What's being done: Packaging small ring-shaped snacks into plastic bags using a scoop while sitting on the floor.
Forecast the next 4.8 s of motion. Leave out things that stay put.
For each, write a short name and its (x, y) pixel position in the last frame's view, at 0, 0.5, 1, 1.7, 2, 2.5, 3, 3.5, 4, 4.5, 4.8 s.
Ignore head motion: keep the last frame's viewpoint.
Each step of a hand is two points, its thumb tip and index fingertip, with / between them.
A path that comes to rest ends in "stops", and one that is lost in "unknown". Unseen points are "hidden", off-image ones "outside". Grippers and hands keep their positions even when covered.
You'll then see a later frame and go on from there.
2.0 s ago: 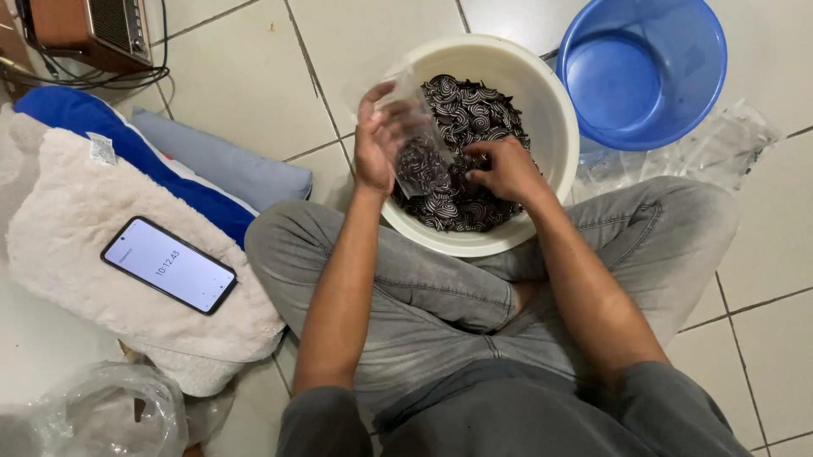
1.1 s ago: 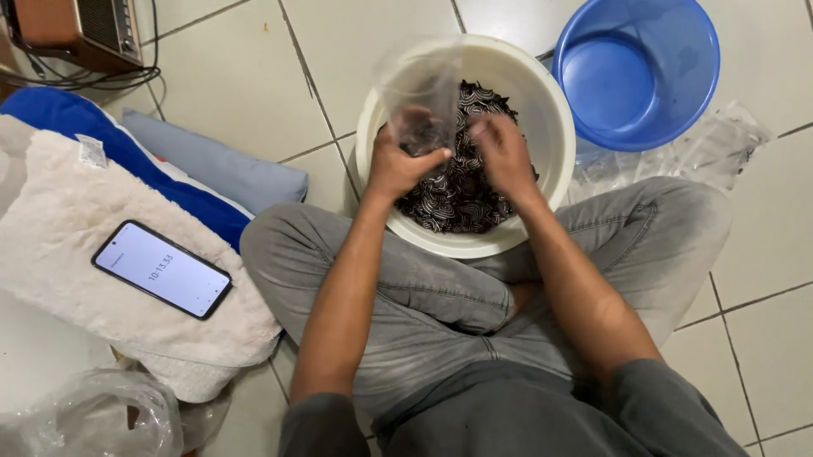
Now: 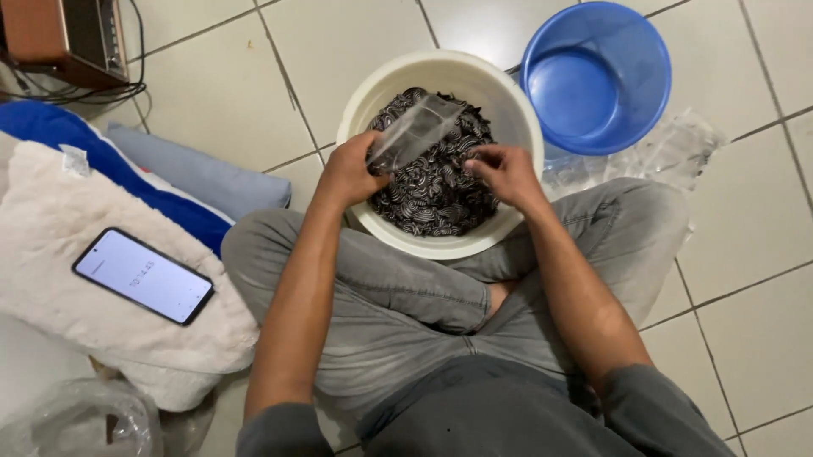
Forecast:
clear plastic bag partly filled with snacks: (413, 135) (423, 147) (428, 156) (432, 152) (374, 122) (368, 119) (372, 122) (389, 116) stops
left hand: (391, 183)/(389, 146) (389, 182)/(396, 148) (394, 185)/(404, 149) (397, 186)/(404, 149) (410, 176)/(397, 123) (411, 181)/(394, 128) (414, 189)/(398, 142) (411, 180)/(394, 143) (411, 177)/(388, 140) (407, 186)/(389, 137) (404, 190)/(392, 141)
right hand: (468, 166)/(469, 153) (484, 144)/(485, 126) (470, 152)/(467, 131) (480, 143)/(481, 123) (451, 172)/(451, 161) (441, 193)/(441, 190) (443, 189)/(447, 194) (439, 199)/(439, 182) (438, 204)/(439, 190) (437, 206)/(432, 168) (439, 203)/(441, 190)

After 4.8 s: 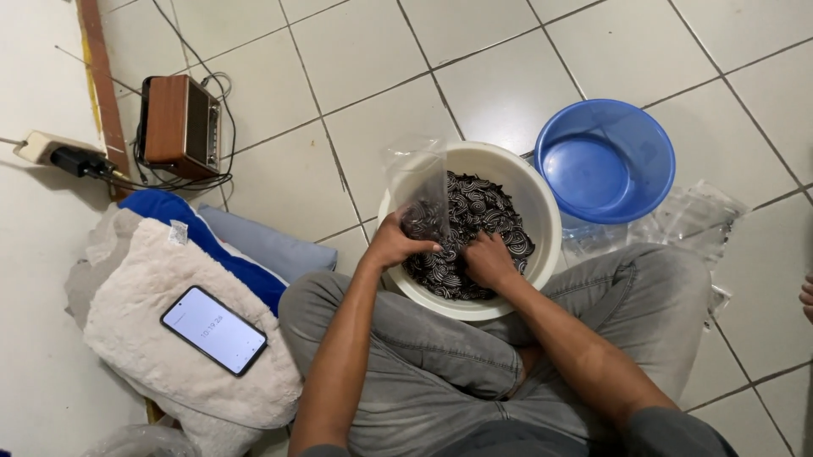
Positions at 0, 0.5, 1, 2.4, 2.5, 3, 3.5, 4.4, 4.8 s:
right hand: (468, 270)/(469, 259) (469, 257)/(463, 238) (470, 260)/(466, 247) (465, 259)/(462, 250) (460, 258)/(460, 246) (467, 270)/(466, 259) stops

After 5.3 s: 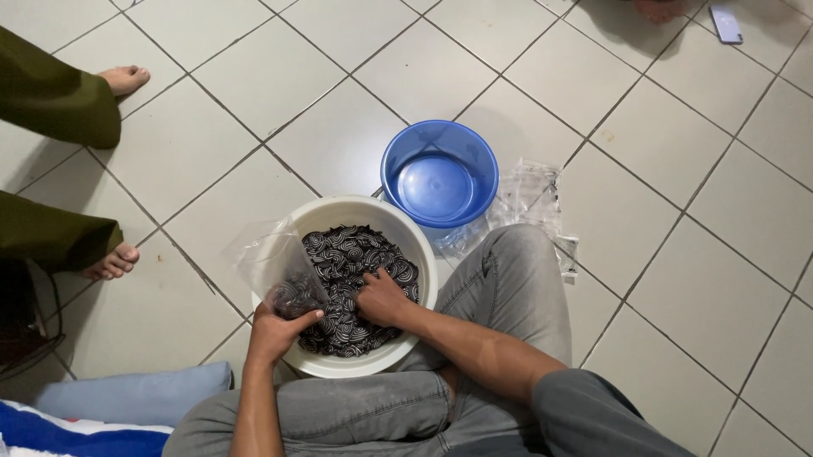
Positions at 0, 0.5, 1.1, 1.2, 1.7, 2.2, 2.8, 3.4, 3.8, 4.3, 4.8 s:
clear plastic bag partly filled with snacks: (282, 269) (280, 270) (280, 269) (279, 269) (277, 269) (278, 269) (278, 268) (295, 274) (298, 273) (294, 273) (302, 275)
right hand: (362, 313)/(365, 303) (367, 308)/(371, 307) (365, 307)/(371, 308) (364, 308)/(370, 309) (353, 308)/(357, 303) (353, 302)/(353, 296) (362, 306)/(361, 298) (363, 296)/(365, 294) (362, 301)/(362, 298) (366, 298)/(367, 299) (353, 294)/(355, 294)

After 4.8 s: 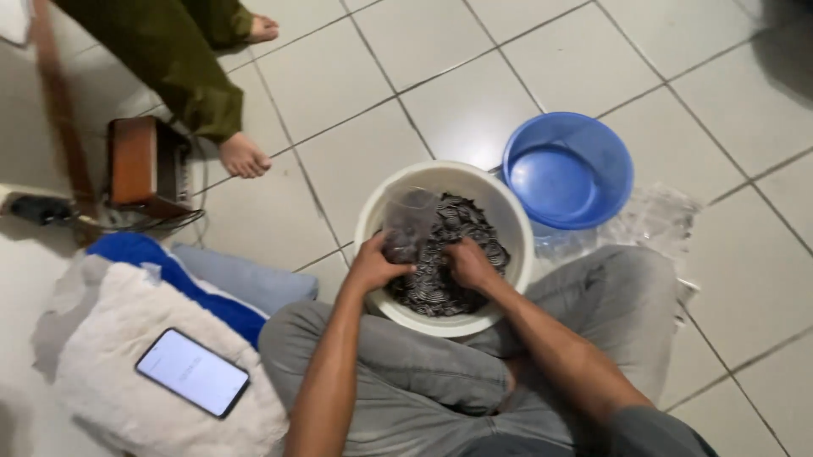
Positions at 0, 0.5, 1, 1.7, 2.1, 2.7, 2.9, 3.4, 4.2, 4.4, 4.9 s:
clear plastic bag partly filled with snacks: (408, 225) (411, 225) (430, 231) (433, 228) (417, 223) (402, 226) (407, 229) (417, 231) (419, 221) (420, 222) (425, 234)
right hand: (442, 260)/(442, 261) (454, 242)/(451, 238) (471, 212)/(470, 206) (487, 204)/(482, 190) (446, 282)/(453, 267) (451, 280)/(453, 274) (450, 275)/(454, 276) (446, 280)/(449, 277) (452, 238)/(447, 230) (460, 221)/(462, 211) (459, 225)/(458, 210)

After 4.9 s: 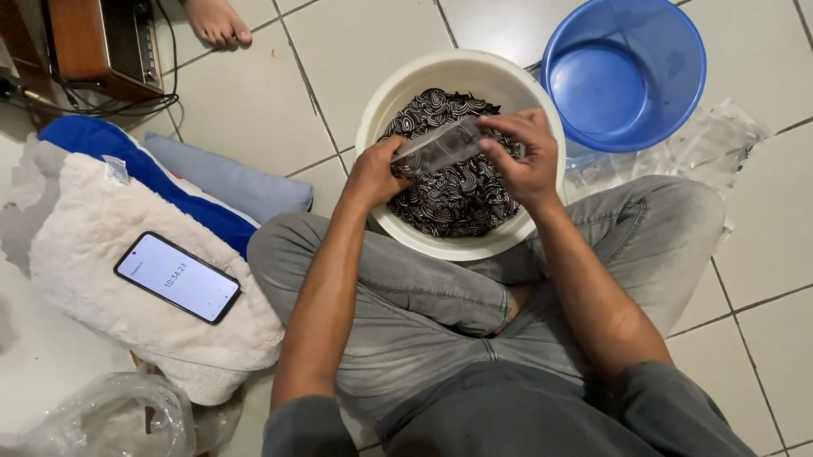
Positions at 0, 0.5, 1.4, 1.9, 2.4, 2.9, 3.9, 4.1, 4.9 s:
clear plastic bag partly filled with snacks: (438, 147) (425, 133) (380, 129) (422, 129) (437, 141) (435, 152) (399, 131) (403, 138) (395, 123)
left hand: (412, 184)/(410, 153) (418, 183)/(410, 146) (417, 180)/(403, 146) (412, 174)/(402, 147) (410, 183)/(407, 156) (409, 188)/(410, 156) (419, 182)/(407, 143) (418, 196)/(409, 150) (418, 178)/(400, 140)
right hand: (483, 140)/(483, 121) (453, 205)/(451, 175) (449, 197)/(446, 187) (478, 156)/(476, 140) (491, 148)/(492, 130) (480, 154)/(481, 138) (483, 151)/(482, 138) (443, 206)/(434, 174) (447, 205)/(440, 179)

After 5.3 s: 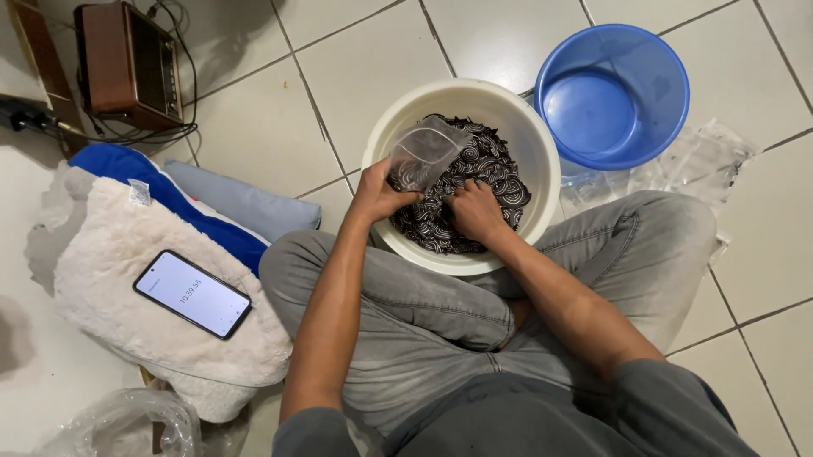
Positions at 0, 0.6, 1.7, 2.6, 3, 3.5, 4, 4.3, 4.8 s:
right hand: (454, 213)/(453, 206) (452, 203)/(449, 194) (455, 186)/(454, 180) (466, 199)/(462, 188) (451, 215)/(451, 199) (450, 206)/(452, 204) (448, 204)/(447, 197) (452, 200)/(449, 194) (456, 195)/(456, 186)

